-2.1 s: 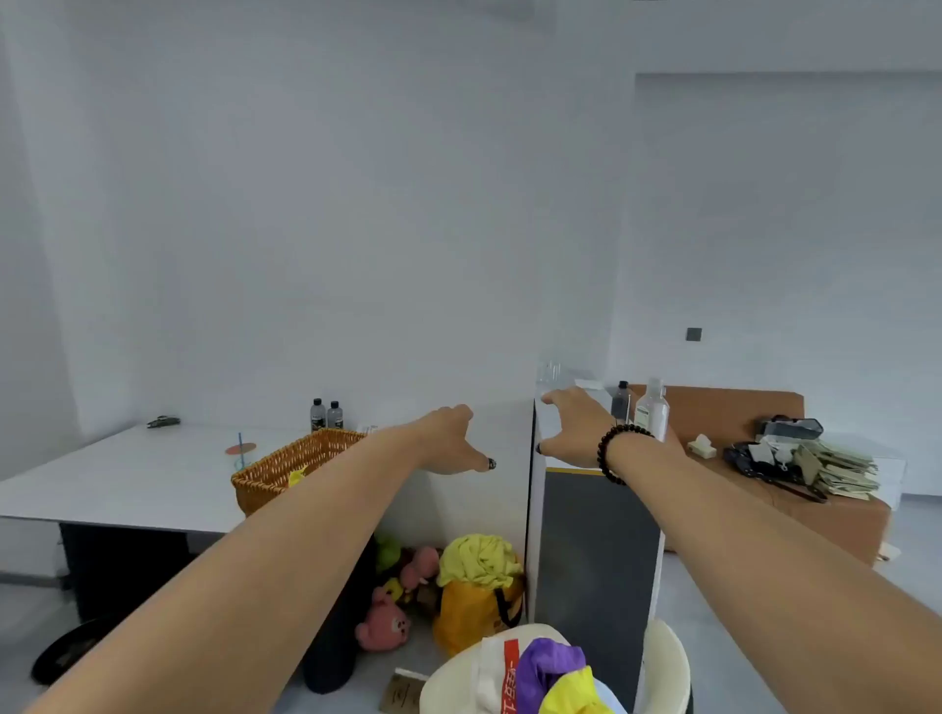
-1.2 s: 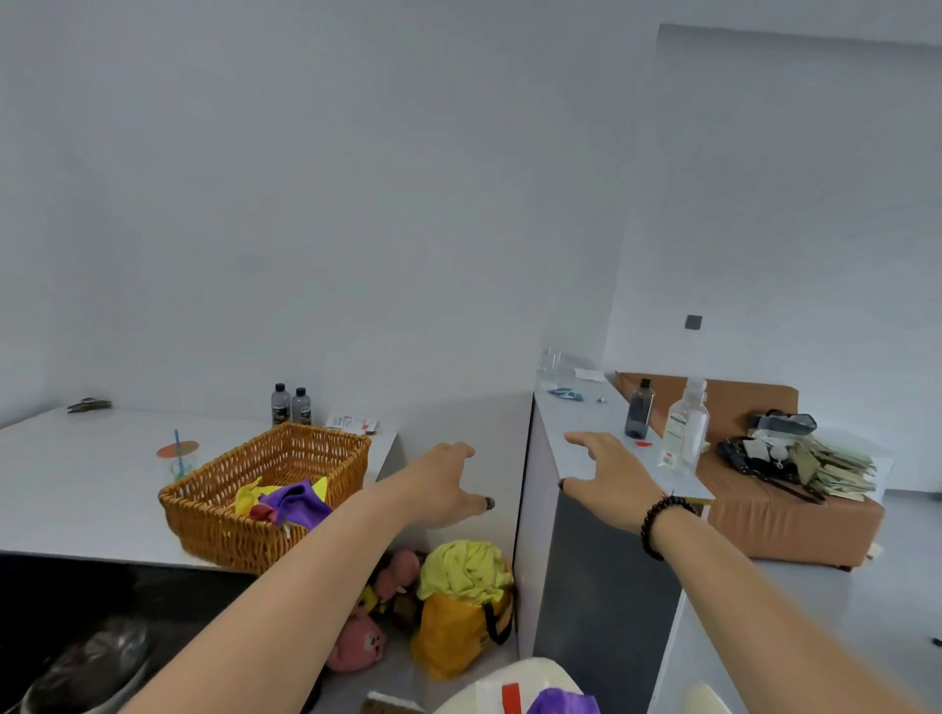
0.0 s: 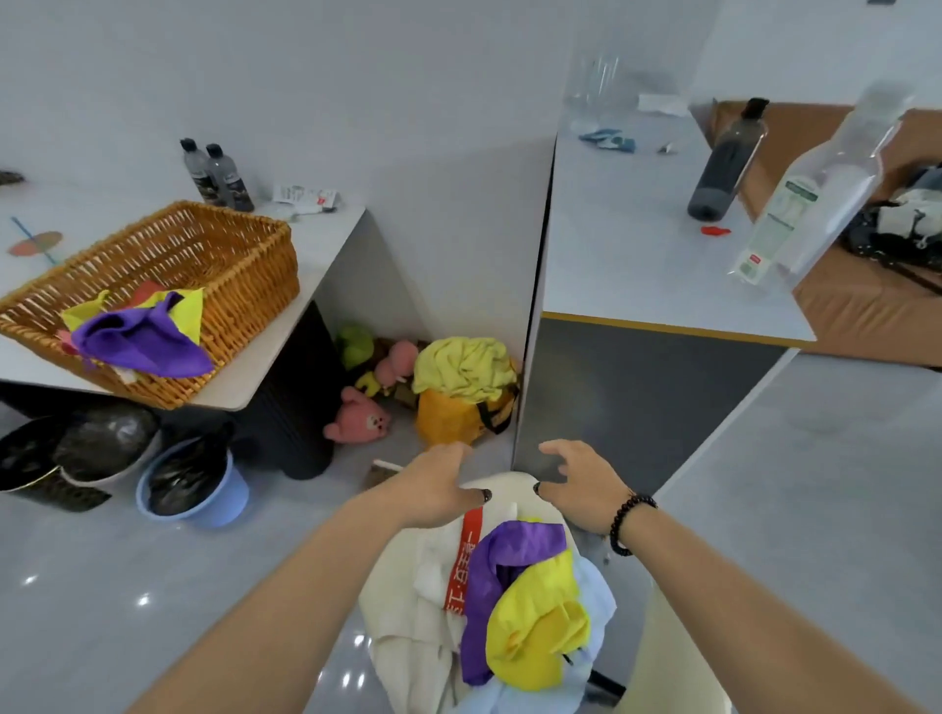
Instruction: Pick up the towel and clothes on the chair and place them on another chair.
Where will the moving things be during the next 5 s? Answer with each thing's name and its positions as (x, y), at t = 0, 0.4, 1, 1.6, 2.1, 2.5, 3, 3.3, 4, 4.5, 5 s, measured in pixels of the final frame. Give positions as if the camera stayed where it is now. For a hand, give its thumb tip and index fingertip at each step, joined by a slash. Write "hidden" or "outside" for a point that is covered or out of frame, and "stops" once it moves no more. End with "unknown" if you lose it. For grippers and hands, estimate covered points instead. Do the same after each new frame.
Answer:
yellow cloth: (536, 621) (536, 621) (535, 602) (530, 541) (565, 477) (452, 512) (384, 532) (383, 541) (406, 555) (422, 531) (390, 579)
purple cloth: (500, 567) (500, 567) (500, 567) (492, 536) (490, 588) (485, 566) (485, 566) (483, 546) (481, 520) (455, 503) (427, 560)
left hand: (491, 490)/(471, 447) (485, 523)/(478, 497) (467, 569)/(471, 550) (509, 593)/(501, 523) (541, 517)/(546, 504) (452, 474)/(471, 463) (363, 479)/(376, 488) (375, 512)/(384, 508) (395, 521)/(409, 528) (411, 474)/(447, 486) (422, 538)/(414, 541)
right hand: (537, 484)/(539, 443) (524, 562)/(526, 551) (492, 614)/(509, 630) (545, 535)/(556, 547) (584, 431)/(577, 435) (548, 502)/(542, 496) (488, 530)/(483, 523) (477, 548)/(486, 548) (490, 524)/(482, 517) (459, 492)/(455, 483) (484, 567)/(497, 553)

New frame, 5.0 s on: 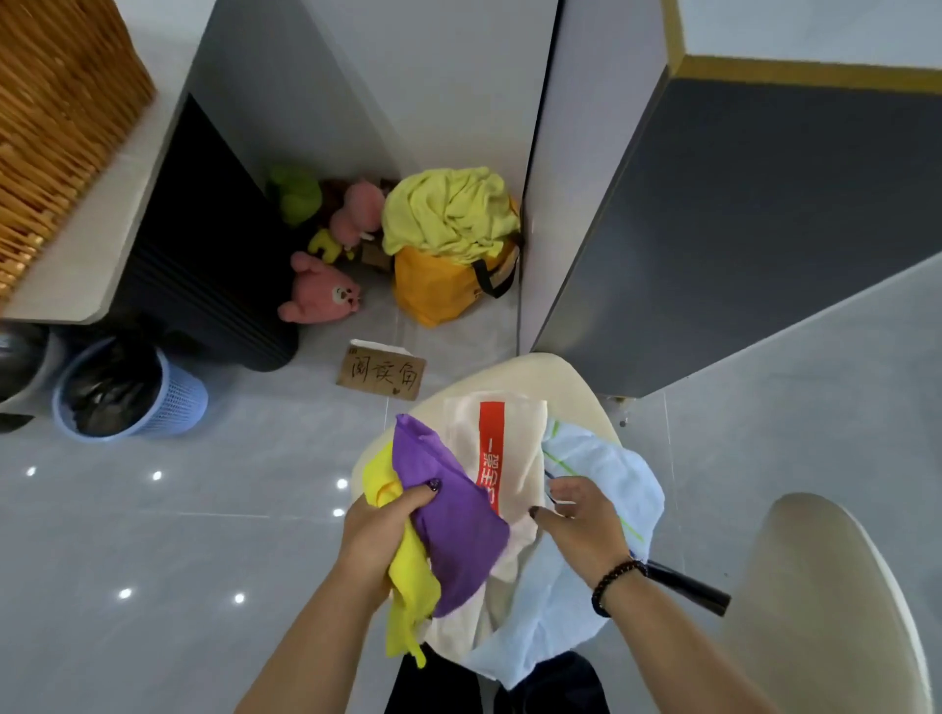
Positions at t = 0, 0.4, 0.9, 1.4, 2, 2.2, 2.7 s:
yellow cloth: (403, 559) (452, 522) (463, 510) (411, 569) outside outside hidden
purple cloth: (452, 515) (485, 523) (494, 523) (463, 518) outside outside hidden
cream cloth with red label: (497, 478) (497, 478) (509, 469) (486, 470) outside hidden hidden
light blue striped towel: (574, 559) (571, 540) (575, 520) (546, 516) (625, 654) outside hidden
left hand: (442, 492)/(427, 487) (494, 508)/(456, 494) (494, 517)/(435, 497) (455, 522)/(445, 497) outside/(248, 426) outside unknown
right hand: (530, 509)/(546, 487) (567, 528)/(629, 510) (573, 544)/(605, 530) (552, 499)/(559, 498) (630, 598)/(649, 583) outside unknown

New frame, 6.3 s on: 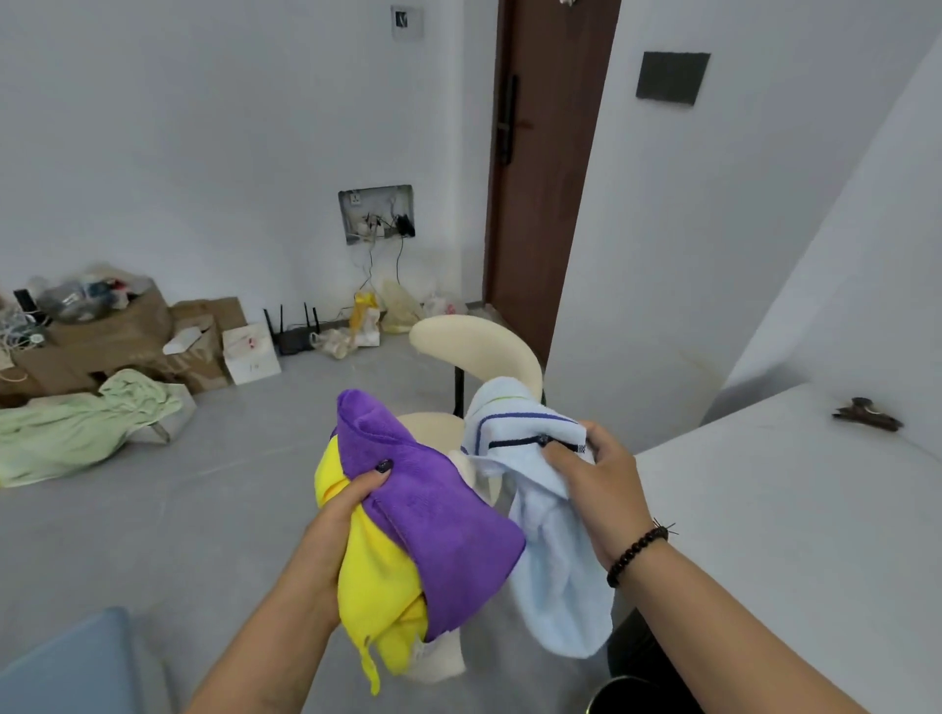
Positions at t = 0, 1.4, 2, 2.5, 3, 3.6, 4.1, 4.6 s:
yellow cloth: (374, 579) (369, 348) (353, 347) (355, 349) (392, 349) (359, 371) (361, 369) (422, 343)
purple cloth: (434, 515) (412, 378) (393, 389) (403, 401) (448, 392) (470, 436) (441, 460) (452, 485)
cream cloth with red label: (439, 648) (385, 394) (359, 391) (417, 358) (451, 357) (391, 384) (397, 380) (400, 386)
light blue striped towel: (542, 508) (489, 406) (450, 418) (461, 461) (495, 470) stops
left hand: (376, 473)/(391, 472) (384, 305)/(391, 294) (373, 305)/(380, 314) (381, 310)/(388, 321) (408, 305)/(417, 322) (362, 324)/(364, 350) (363, 327)/(367, 344) (409, 317)/(414, 332)
right hand: (549, 445)/(545, 432) (479, 295)/(480, 318) (439, 322)/(433, 335) (460, 382)/(465, 385) (401, 321)/(412, 303) (459, 357)/(457, 348) (402, 352)/(419, 348) (417, 339)/(418, 328)

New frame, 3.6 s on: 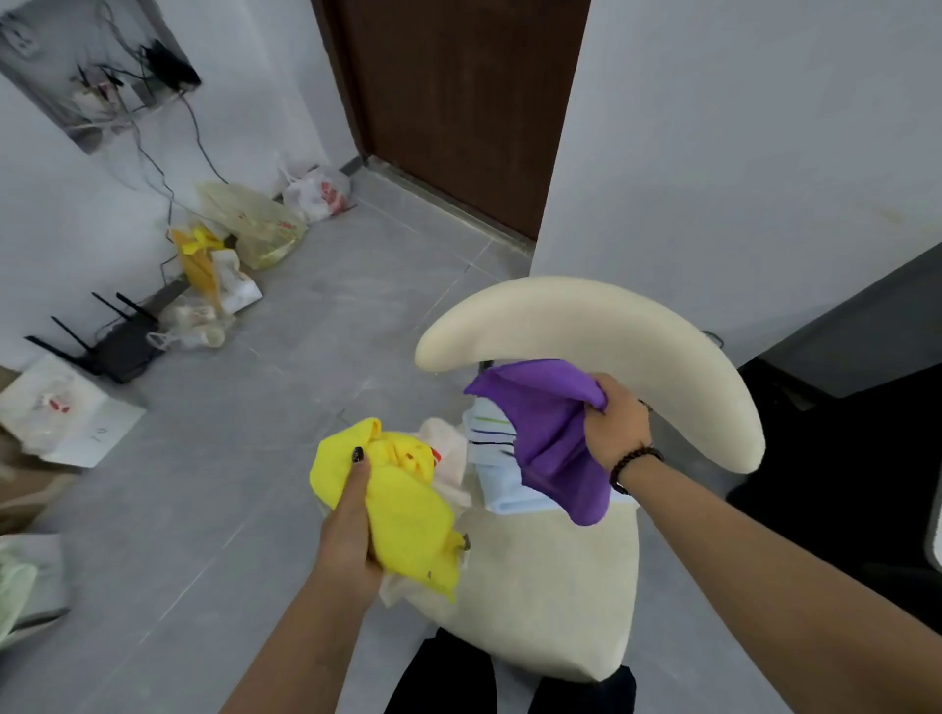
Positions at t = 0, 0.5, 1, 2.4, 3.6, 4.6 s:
yellow cloth: (397, 504) (403, 503) (536, 432) (645, 410) (550, 451) outside
purple cloth: (551, 431) (541, 493) (587, 529) stops
cream cloth with red label: (442, 464) (449, 453) (494, 494) (537, 463) (526, 524) (526, 524)
left hand: (371, 448)/(394, 478) (377, 452)/(394, 465) (497, 408)/(519, 429) (553, 473)/(546, 473) (504, 420)/(511, 408) outside
right hand: (599, 407)/(573, 384) (486, 454)/(495, 413) (543, 449)/(537, 427) (665, 418)/(658, 413) (607, 446)/(591, 416) outside

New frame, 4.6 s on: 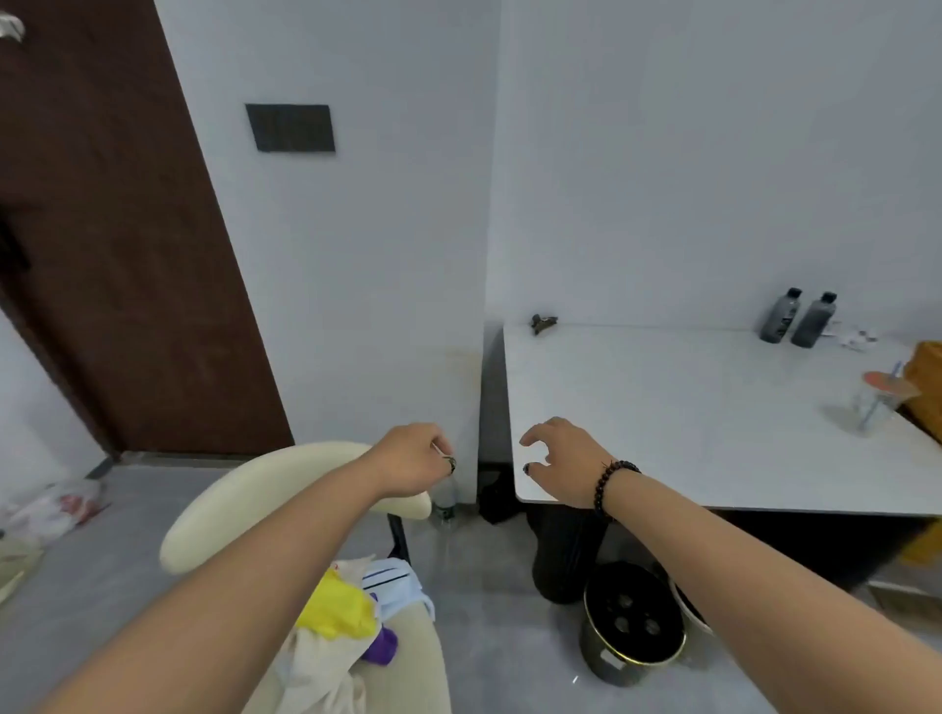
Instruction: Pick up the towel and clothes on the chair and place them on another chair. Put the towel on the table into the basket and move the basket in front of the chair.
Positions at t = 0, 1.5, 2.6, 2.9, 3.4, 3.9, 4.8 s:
left hand: (448, 461)/(452, 453) (921, 408)/(906, 404) outside outside outside outside outside
right hand: (525, 462)/(519, 438) outside outside outside outside outside outside

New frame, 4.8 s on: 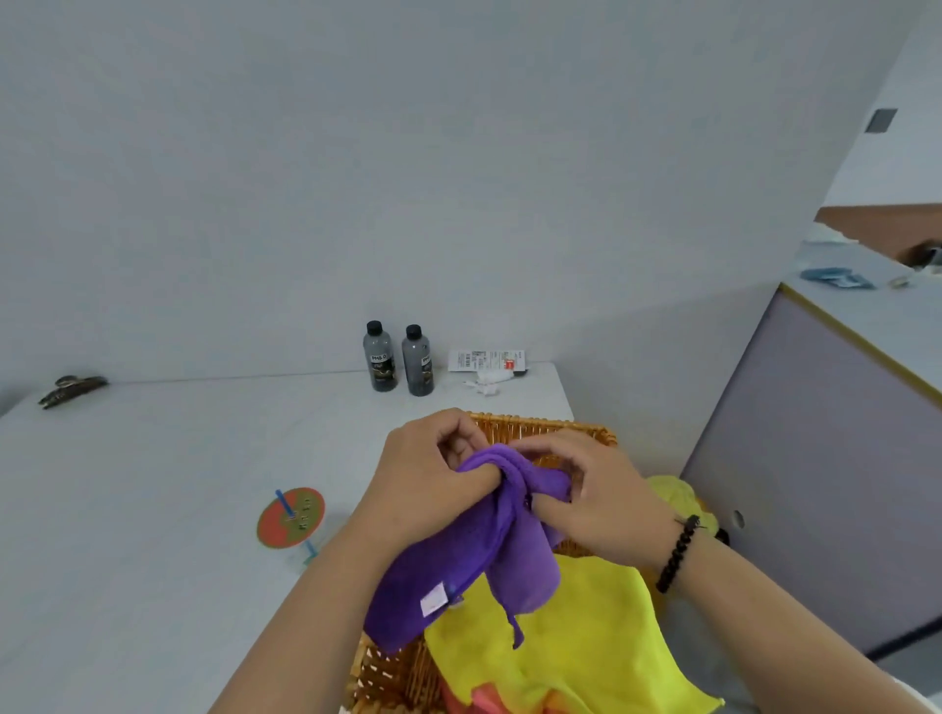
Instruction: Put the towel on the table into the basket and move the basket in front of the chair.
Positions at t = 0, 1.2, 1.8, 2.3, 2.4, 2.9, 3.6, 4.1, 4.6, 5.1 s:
purple cloth with white tag: (471, 545) (416, 562) (460, 518) (417, 480) (399, 486) (411, 522) (410, 532) (427, 516) (413, 500) (430, 492)
yellow cloth: (574, 640) (539, 635) (548, 569) (488, 535) (449, 534) (437, 575) (445, 576) (468, 551) (419, 564) (438, 560)
coral pink cloth: (493, 699) (493, 699) (493, 699) (493, 699) (493, 699) (519, 658) (539, 609) (507, 524) (458, 528) (472, 521)
left hand: (496, 468)/(489, 458) (425, 551)/(422, 529) (515, 557)/(480, 479) (464, 494)/(447, 482) (439, 502)/(427, 483) (446, 534)/(427, 499) (447, 527)/(439, 496) (498, 517)/(483, 469) (452, 515)/(429, 475) (461, 508)/(427, 461)
right hand: (536, 492)/(502, 446) (583, 550)/(570, 544) (507, 482)/(485, 456) (509, 450)/(491, 414) (522, 475)/(516, 425) (537, 616)/(550, 573) (510, 529)/(531, 536) (482, 454)/(467, 436) (581, 527)/(595, 467) (608, 545)/(610, 535)

